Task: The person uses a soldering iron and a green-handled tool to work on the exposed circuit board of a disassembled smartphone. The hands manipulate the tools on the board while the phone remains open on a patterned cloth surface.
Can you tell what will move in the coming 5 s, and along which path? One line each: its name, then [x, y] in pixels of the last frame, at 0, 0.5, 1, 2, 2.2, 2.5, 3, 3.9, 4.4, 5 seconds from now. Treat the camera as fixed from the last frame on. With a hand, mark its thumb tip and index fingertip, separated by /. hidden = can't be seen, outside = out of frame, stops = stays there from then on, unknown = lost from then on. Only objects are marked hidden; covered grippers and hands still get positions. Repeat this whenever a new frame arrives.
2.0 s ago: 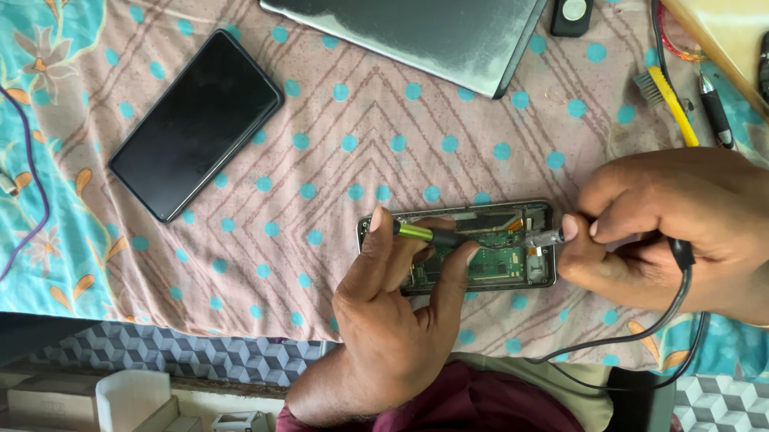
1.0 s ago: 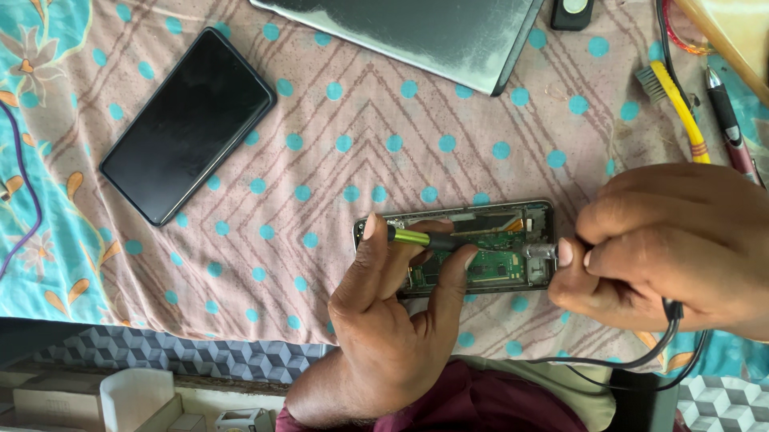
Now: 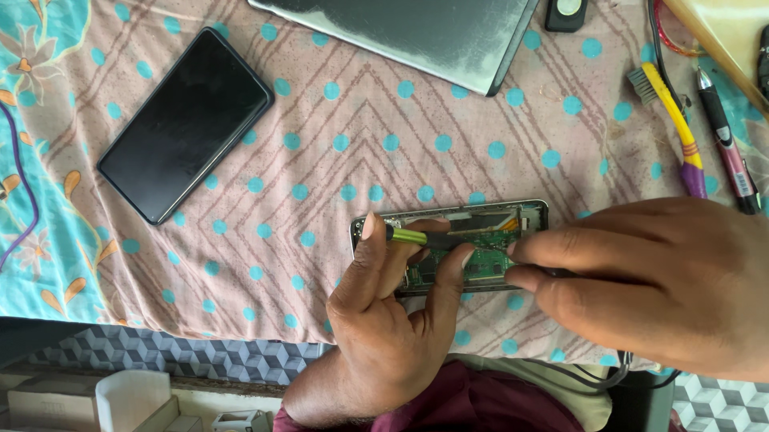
black corded soldering iron: [562, 272] [563, 266] [567, 284] [565, 271] [564, 260] [570, 247] [565, 246] [561, 251] [568, 264] [566, 239]
right hand: [545, 316]/[555, 289] [549, 307]/[564, 288] [556, 324]/[577, 300] [552, 304]/[563, 287] [536, 294]/[561, 278] [538, 266]/[576, 246] [552, 275]/[592, 257] [539, 277]/[575, 264] [560, 305]/[571, 287] [541, 260]/[586, 250]

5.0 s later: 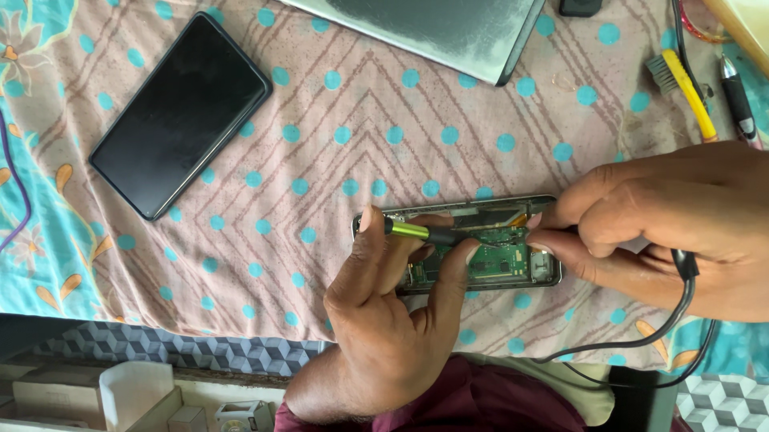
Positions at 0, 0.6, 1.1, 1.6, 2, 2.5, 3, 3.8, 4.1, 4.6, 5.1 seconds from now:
black corded soldering iron: [577, 230] [577, 229] [576, 244] [573, 238] [574, 240] [575, 240] [575, 252] [580, 268] [576, 258] [596, 214] [585, 215]
left hand: [466, 251]/[365, 203] [467, 250]/[365, 200] [465, 251]/[371, 194] [463, 249]/[363, 212] [465, 248]/[361, 211] [469, 247]/[360, 199] [469, 249]/[365, 201] [468, 250]/[366, 201] [466, 251]/[371, 194] [477, 252]/[371, 228] [475, 244]/[370, 235]
right hand: [550, 252]/[599, 242] [552, 251]/[592, 239] [558, 279]/[596, 267] [547, 264]/[598, 254] [544, 259]/[588, 244] [563, 271]/[608, 258] [577, 252]/[559, 233] [556, 301]/[570, 287] [548, 298]/[575, 282] [557, 230]/[625, 225] [554, 235]/[617, 224]

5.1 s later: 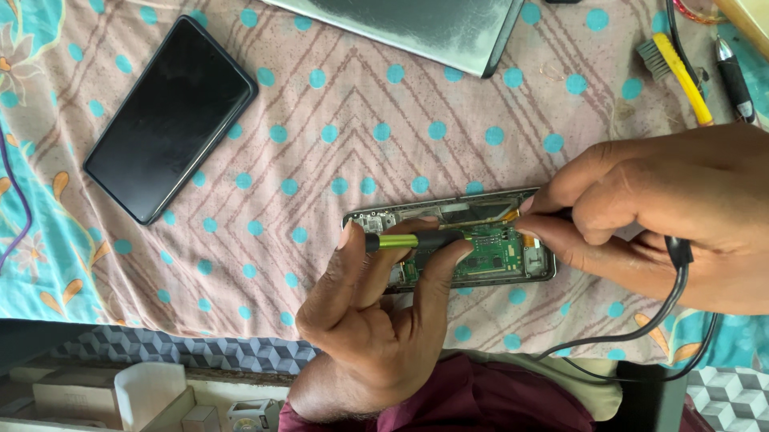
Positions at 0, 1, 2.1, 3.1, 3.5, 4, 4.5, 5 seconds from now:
green and black handled precision tool: [417, 241] [414, 236] [408, 234] [404, 234] [407, 233] stops
black corded soldering iron: [570, 214] [566, 225] [560, 242] [565, 224] [561, 239] [570, 222] stops
right hand: [539, 235]/[602, 223] [541, 243]/[566, 229] [529, 246]/[587, 250] [545, 235]/[583, 244] [533, 258]/[578, 265] [549, 248]/[602, 265] [544, 244]/[585, 215] [542, 238]/[581, 210]

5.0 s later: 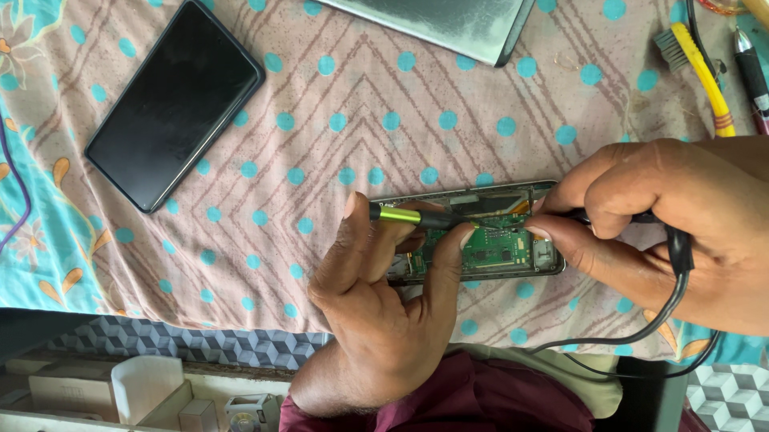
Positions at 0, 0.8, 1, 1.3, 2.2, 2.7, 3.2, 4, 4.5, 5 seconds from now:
left hand: [460, 234]/[355, 220] [460, 238]/[369, 216] [464, 235]/[361, 208] [465, 234]/[351, 202] [463, 236]/[351, 204] stops
right hand: [553, 227]/[593, 197] [554, 234]/[590, 203] [551, 229]/[600, 208] [557, 236]/[600, 212] [557, 235]/[597, 209] [551, 229]/[597, 205] [555, 235]/[603, 219] [543, 227]/[597, 211] [544, 228]/[593, 206] [552, 232]/[595, 215]

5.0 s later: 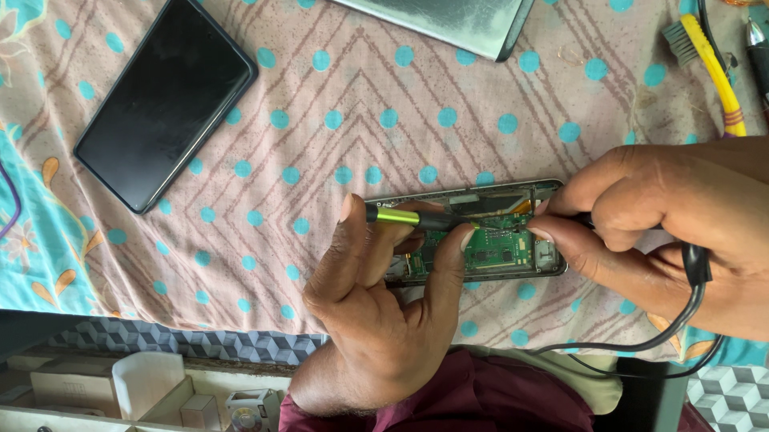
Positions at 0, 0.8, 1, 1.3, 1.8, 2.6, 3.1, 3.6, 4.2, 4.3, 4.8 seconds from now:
black corded soldering iron: [585, 218] [588, 219] [590, 217] [589, 219] [585, 220] [585, 221] [582, 217] [608, 177] [611, 157] [612, 158] [610, 164]
right hand: [558, 233]/[605, 216] [560, 229]/[607, 221] [553, 225]/[608, 218] [554, 225]/[604, 215] [555, 230]/[602, 218] [551, 231]/[601, 222] [557, 237]/[615, 234] [570, 174]/[633, 160] [563, 157]/[616, 142] [565, 156]/[621, 145] [568, 161]/[624, 151]

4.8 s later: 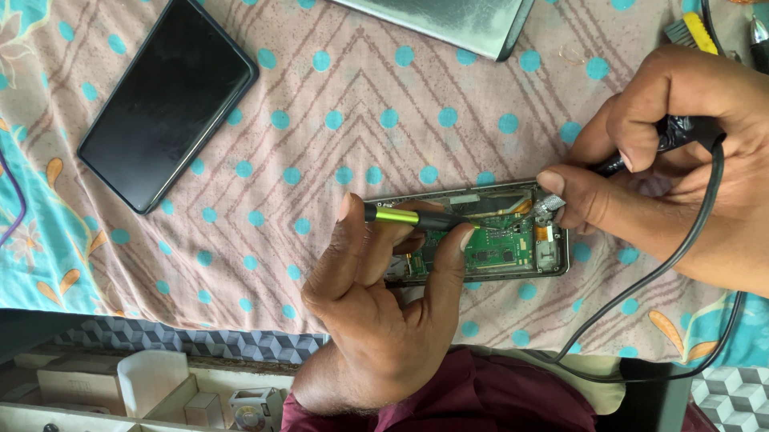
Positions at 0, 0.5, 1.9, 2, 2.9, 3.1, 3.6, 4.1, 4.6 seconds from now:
black corded soldering iron: [610, 166] [610, 165] [612, 166] [611, 166] [604, 203] [593, 227] [647, 168] [611, 142] [605, 146]
left hand: [466, 238]/[344, 210] [467, 237]/[342, 209] [467, 237]/[351, 217] [467, 238]/[354, 219] [465, 239]/[345, 214] [463, 237]/[349, 210] [458, 237]/[333, 227] [465, 236]/[391, 220] [468, 224]/[398, 205]
right hand: [568, 163]/[624, 153] [568, 162]/[624, 149] [566, 163]/[624, 145] [567, 162]/[624, 144] [567, 210]/[630, 206] [559, 242]/[616, 236] [567, 187]/[581, 184] [567, 148]/[617, 122] [563, 155]/[612, 131]

